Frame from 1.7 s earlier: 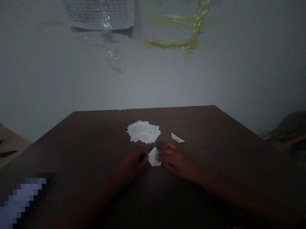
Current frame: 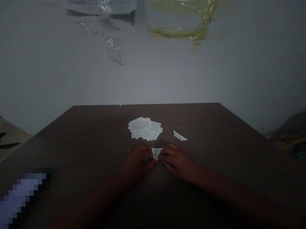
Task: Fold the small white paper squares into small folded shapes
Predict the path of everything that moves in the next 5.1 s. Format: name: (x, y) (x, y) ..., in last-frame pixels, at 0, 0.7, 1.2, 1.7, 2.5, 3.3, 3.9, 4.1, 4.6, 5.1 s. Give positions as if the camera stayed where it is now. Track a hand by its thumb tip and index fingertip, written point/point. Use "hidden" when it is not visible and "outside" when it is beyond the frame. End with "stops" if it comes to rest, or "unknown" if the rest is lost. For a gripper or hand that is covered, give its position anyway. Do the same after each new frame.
left hand: (150, 161)/(152, 161) (146, 162)/(151, 161) (148, 162)/(152, 162) (150, 162)/(151, 160) (149, 162)/(154, 153) (150, 162)/(155, 155) stops
right hand: (161, 161)/(156, 163) (158, 174)/(154, 162) (158, 177)/(154, 161) (158, 177)/(153, 161) (158, 177)/(154, 160) (158, 176)/(153, 159) (159, 175)/(153, 163) (162, 171)/(156, 160) (165, 158)/(163, 153) (162, 167)/(157, 168)

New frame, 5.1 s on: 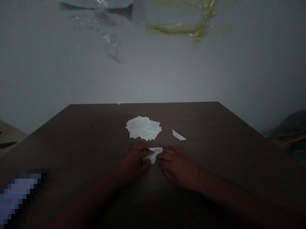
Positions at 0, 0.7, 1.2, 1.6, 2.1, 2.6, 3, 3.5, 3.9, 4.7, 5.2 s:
left hand: (145, 161)/(153, 155) (150, 164)/(158, 157) (149, 164)/(156, 157) (146, 165)/(155, 164) (144, 166)/(152, 168) (144, 166)/(153, 167) (146, 163)/(155, 161) (146, 164)/(154, 161) (145, 162)/(154, 161) (147, 163)/(154, 162) (145, 162)/(153, 155)
right hand: (161, 167)/(155, 168) (158, 162)/(158, 160) (162, 153)/(160, 155) (161, 168)/(154, 166) (157, 182)/(154, 166) (157, 185)/(152, 164) (158, 181)/(151, 161) (157, 181)/(151, 160) (156, 182)/(151, 159) (157, 180)/(150, 159) (158, 177)/(151, 158)

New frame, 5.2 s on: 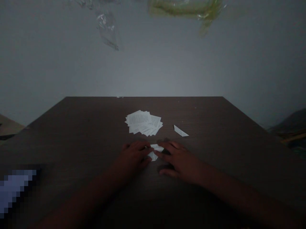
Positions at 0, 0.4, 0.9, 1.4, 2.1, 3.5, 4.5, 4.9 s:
right hand: (158, 173)/(151, 153) (159, 171)/(151, 153) (158, 171)/(151, 153) (158, 161)/(153, 154) (155, 158)/(155, 155) (162, 149)/(165, 147) (163, 149)/(164, 148) (166, 143)/(166, 143)

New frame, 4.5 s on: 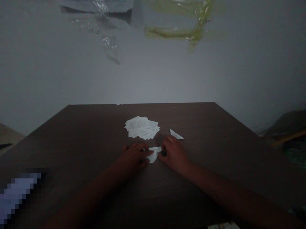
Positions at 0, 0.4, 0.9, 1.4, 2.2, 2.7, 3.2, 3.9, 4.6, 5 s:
left hand: (143, 159)/(152, 153) (143, 161)/(153, 153) (138, 165)/(150, 158) (136, 159)/(147, 161) (143, 160)/(147, 166) (143, 159)/(149, 156) (145, 160)/(150, 156) (146, 163)/(149, 161) stops
right hand: (161, 153)/(162, 151) (164, 147)/(164, 147) (159, 166)/(151, 165) (160, 170)/(150, 167) (160, 173)/(151, 171) (161, 170)/(151, 170) (160, 171)/(149, 170) (160, 168)/(150, 170) (158, 171)/(146, 166) (160, 165)/(150, 164)

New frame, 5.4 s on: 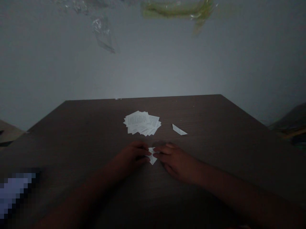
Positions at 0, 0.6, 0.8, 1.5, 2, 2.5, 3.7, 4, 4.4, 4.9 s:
right hand: (163, 162)/(149, 157) (161, 164)/(149, 160) (161, 164)/(148, 160) (162, 167)/(149, 166) (161, 168)/(149, 166) (161, 168)/(148, 165) (162, 168)/(148, 165) (162, 169)/(148, 165) (161, 168)/(150, 165) (160, 166)/(150, 161)

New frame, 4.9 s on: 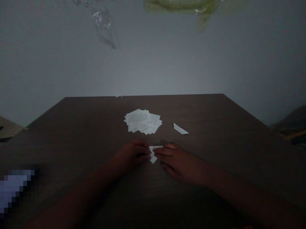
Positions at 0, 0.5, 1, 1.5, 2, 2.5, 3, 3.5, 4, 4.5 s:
left hand: (147, 156)/(151, 158) (148, 156)/(151, 159) (149, 157)/(150, 157) (144, 152)/(144, 154) (143, 157)/(148, 156) (139, 153)/(140, 151) (146, 161)/(147, 157) (147, 162)/(148, 159) (137, 150)/(137, 148) (142, 155)/(142, 152)
right hand: (160, 165)/(150, 159) (159, 164)/(151, 161) (162, 165)/(151, 164) (161, 170)/(149, 163) (164, 163)/(150, 164) stops

